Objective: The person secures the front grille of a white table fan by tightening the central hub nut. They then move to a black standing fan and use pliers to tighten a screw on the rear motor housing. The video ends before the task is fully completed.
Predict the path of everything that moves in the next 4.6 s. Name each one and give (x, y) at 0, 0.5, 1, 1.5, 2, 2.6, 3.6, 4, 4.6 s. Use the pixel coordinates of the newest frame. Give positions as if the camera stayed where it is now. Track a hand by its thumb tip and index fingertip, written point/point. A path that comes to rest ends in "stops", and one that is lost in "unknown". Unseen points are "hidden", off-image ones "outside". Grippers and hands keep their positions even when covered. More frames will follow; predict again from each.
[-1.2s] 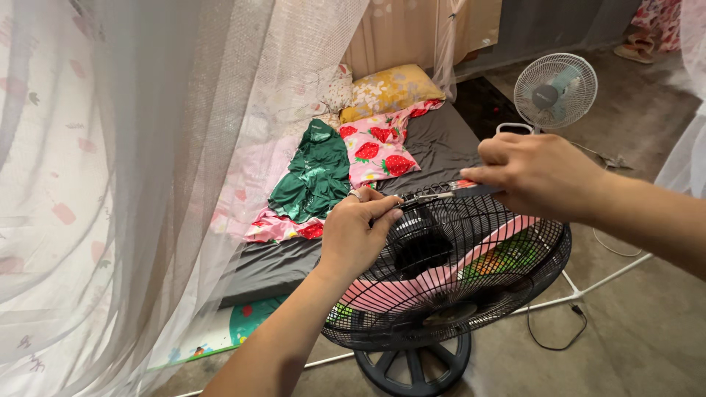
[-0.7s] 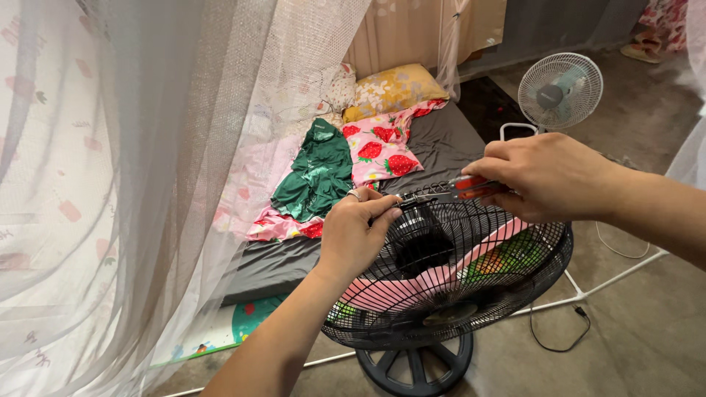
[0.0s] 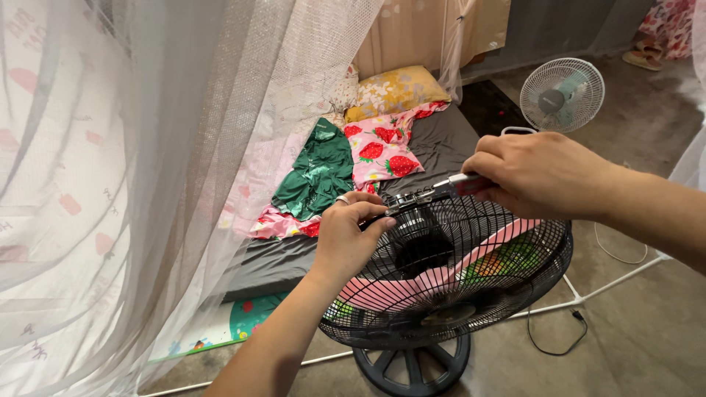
red and grey multi-tool pliers: (461, 183) (464, 185) (493, 187) (495, 206) (518, 194) (523, 195) (554, 194) (561, 204) (568, 196)
black standing fan with pink blades: (443, 270) (444, 270) (442, 271) (441, 279) (444, 272) (438, 272) (432, 267) (429, 270) (437, 265)
left hand: (392, 223)/(387, 211) (390, 218)/(384, 211) (391, 222)/(384, 214) (391, 233)/(382, 225) (381, 227)/(369, 223) (356, 225)/(348, 221) (289, 276)/(289, 268) (289, 281)/(288, 272) (308, 270)/(300, 257)
right hand: (481, 196)/(464, 171) (489, 195)/(475, 173) (497, 203)/(491, 187) (505, 215)/(498, 196) (514, 208)/(511, 188) (515, 204)/(517, 191) (540, 203)/(541, 203) (549, 210)/(549, 206) (550, 201)/(549, 190)

